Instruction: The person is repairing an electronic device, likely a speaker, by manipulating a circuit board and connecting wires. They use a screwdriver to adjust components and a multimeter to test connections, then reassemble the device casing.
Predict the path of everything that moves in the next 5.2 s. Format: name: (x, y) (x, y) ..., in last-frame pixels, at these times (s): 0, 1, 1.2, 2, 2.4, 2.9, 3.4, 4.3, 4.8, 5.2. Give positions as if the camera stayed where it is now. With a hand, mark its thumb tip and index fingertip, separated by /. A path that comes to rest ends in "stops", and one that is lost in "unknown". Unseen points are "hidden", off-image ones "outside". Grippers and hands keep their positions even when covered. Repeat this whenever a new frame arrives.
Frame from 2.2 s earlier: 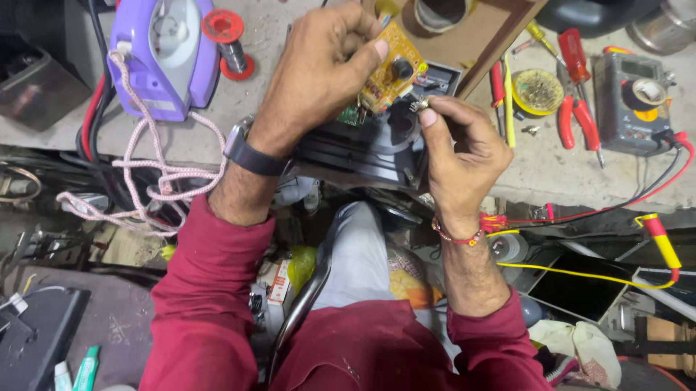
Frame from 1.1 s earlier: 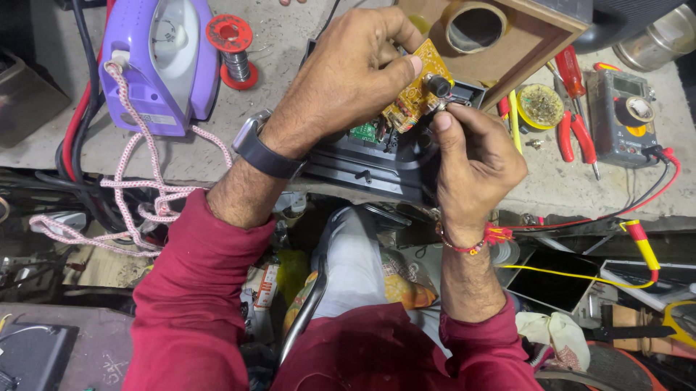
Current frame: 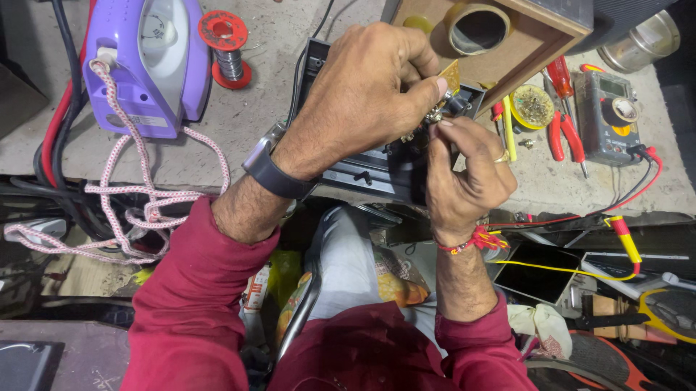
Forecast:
yellow and green circuit board: (442, 89) (445, 91) (446, 85) (450, 87) (457, 90) (444, 85) (440, 93) (446, 100) (449, 102) (435, 74)
small metal potentiometer: (433, 116) (431, 119) (431, 115) (445, 110) (442, 106) (429, 102) (428, 109) (432, 113) (435, 115) (426, 91)
left hand: (440, 84)/(427, 78) (437, 96)/(432, 89) (438, 92)/(435, 86) (441, 105)/(453, 82) (434, 100)/(451, 77) (417, 101)/(435, 75) (407, 119)/(430, 84) (411, 127)/(437, 89) (415, 127)/(439, 90) (403, 92)/(420, 58)
right hand: (437, 127)/(446, 125) (428, 134)/(438, 125) (428, 128)/(438, 122) (435, 120)/(455, 110) (438, 118)/(454, 107) (427, 118)/(438, 105) (426, 121)/(441, 114) (431, 120)/(445, 124) (431, 126)/(443, 120) (429, 108)/(438, 94)

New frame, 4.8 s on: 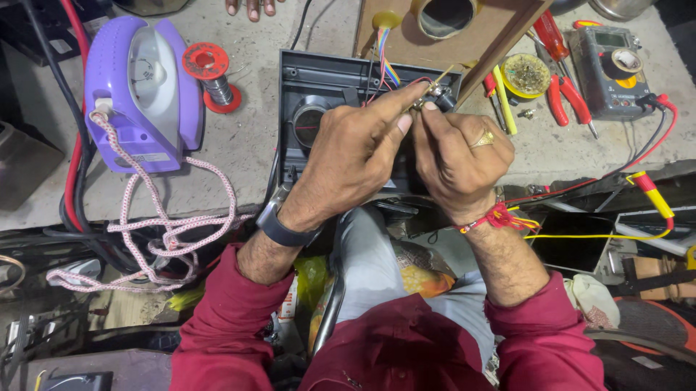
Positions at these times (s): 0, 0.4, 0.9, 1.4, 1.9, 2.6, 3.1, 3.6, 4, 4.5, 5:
yellow and green circuit board: (430, 89) (414, 73) (396, 80) (395, 97) (417, 87) (430, 80) (431, 81) (426, 83) (432, 94) (442, 138) (469, 135)
small metal potentiometer: (420, 104) (407, 83) (418, 88) (454, 106) (475, 104) (451, 99) (424, 110) (414, 109) (439, 117) hidden hidden
left hand: (401, 119)/(418, 79) (382, 88)/(393, 52) (393, 84)/(404, 58) (451, 112)/(461, 72) (472, 108)/(488, 68) (445, 111)/(461, 57) (416, 124)/(430, 71) (411, 122)/(421, 74) (435, 129)/(456, 88) (498, 173)/(519, 118) (466, 155)/(472, 139)
right hand: (419, 115)/(428, 108) (414, 98)/(417, 84) (433, 102)/(475, 58) (468, 103)/(485, 79) (484, 99)/(500, 79) (461, 95)/(480, 73) (435, 104)/(455, 91) (427, 109)/(447, 95) (452, 116)/(471, 94) (521, 146)/(523, 119) (542, 154)/(560, 131)

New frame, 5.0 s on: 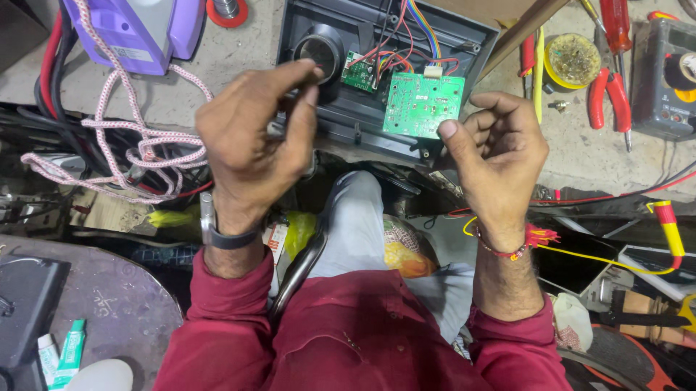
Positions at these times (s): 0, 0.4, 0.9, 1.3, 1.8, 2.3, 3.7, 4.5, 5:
red spool of solder wire: (225, 5) (225, 5) outside (246, 45) (445, 231) (420, 227) (324, 175) (369, 181) hidden
red and yellow soldering iron: (664, 213) (664, 213) hidden hidden hidden hidden hidden (590, 144) (570, 87)
left hand: (307, 91)/(302, 67) (216, 3)/(195, 8) outside (304, 127)/(219, 40) (485, 303)/(497, 250) (418, 274)/(420, 245) (343, 86)/(314, 41) (285, 85)/(283, 31) (281, 91)/(286, 43)
right hand: (443, 126)/(470, 104) (479, 165)/(508, 140) (505, 232)/(517, 224) (530, 246)/(536, 246) (503, 264)/(505, 239) (445, 231)/(444, 233) outside/(682, 306) (586, 141)/(563, 138) (546, 61)/(535, 67)

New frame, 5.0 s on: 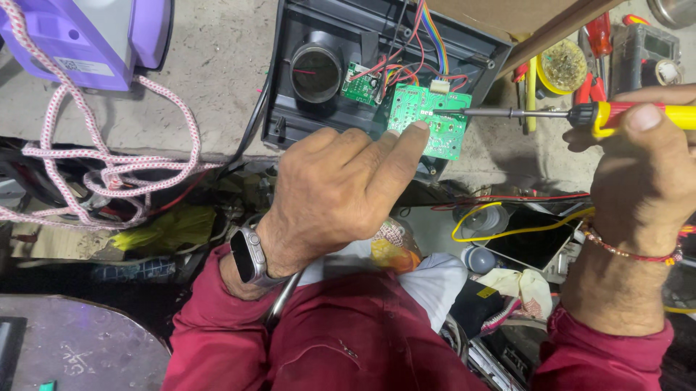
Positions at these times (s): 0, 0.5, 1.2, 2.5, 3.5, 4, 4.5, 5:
red and yellow soldering iron: (596, 115) (593, 112) (594, 114) (595, 92) (587, 92) (580, 98) (583, 97) (603, 106)
left hand: (393, 166)/(415, 124) (394, 154)/(416, 115) (392, 152)/(414, 119) (381, 139)/(401, 105) (371, 142)/(394, 101) (370, 148)/(392, 107) (375, 140)/(396, 103) (373, 152)/(394, 114)
right hand: (643, 127)/(617, 124) (632, 126)/(615, 118) (629, 126)/(614, 127) (639, 95)/(620, 103) (632, 96)/(611, 98) (625, 104)/(603, 103) (624, 105)/(607, 103) (636, 113)/(619, 110)

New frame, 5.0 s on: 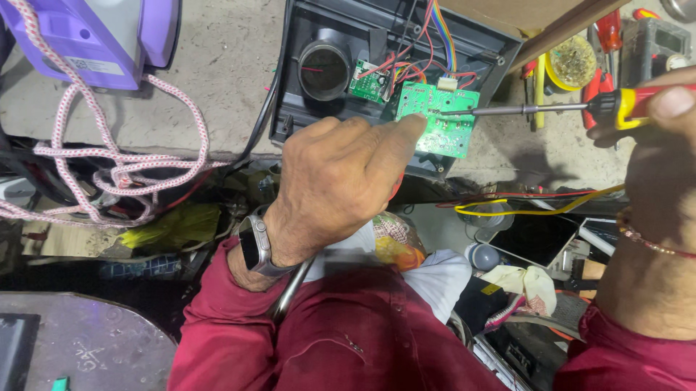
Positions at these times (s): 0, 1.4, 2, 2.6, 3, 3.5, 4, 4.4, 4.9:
red and yellow soldering iron: (620, 106) (591, 92) (590, 95) (632, 100) (611, 112) (600, 159) (595, 169) (593, 173) (599, 169)
left hand: (393, 153)/(416, 117) (388, 149)/(410, 115) (384, 154)/(403, 112) (397, 152)/(418, 113) (408, 162)/(432, 119) (408, 149)/(435, 111) (414, 152)/(438, 115) (424, 148)/(445, 116) (406, 142)/(435, 102)
right hand: (654, 113)/(636, 111) (634, 91)/(619, 94) (631, 94)/(617, 96) (680, 106)/(644, 115) (656, 121)/(634, 120) (632, 180)/(633, 166) (628, 192)/(632, 176) (624, 197)/(629, 181) (630, 193)/(628, 181)

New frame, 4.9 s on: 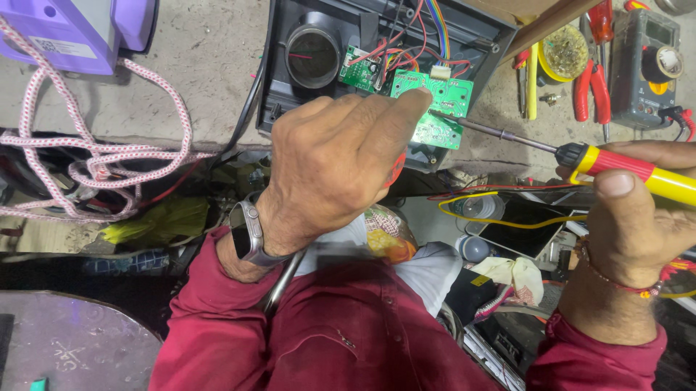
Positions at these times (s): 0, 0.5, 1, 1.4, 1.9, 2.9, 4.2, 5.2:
yellow and green circuit board: (430, 109) (430, 109) (430, 109) (430, 109) (430, 109) (430, 109) (430, 109) (448, 97)
red spool of solder wire: (393, 169) (388, 180) (480, 281) (491, 274) (523, 288) hidden hidden hidden
red and yellow soldering iron: (585, 159) (628, 171) outside (666, 285) (667, 219) (643, 203) stops
left hand: (393, 130)/(422, 88) (396, 143)/(414, 107) (491, 274)/(517, 245) (510, 294)/(513, 258) (534, 301)/(541, 266) (527, 235)/(534, 230) (419, 169)/(418, 167) (418, 129)/(415, 99)
right hand: (614, 183)/(612, 171) (668, 198)/(643, 179) outside (693, 295)/(680, 288) (691, 227)/(666, 222) outside (514, 147)/(525, 151) (456, 145)/(477, 129)

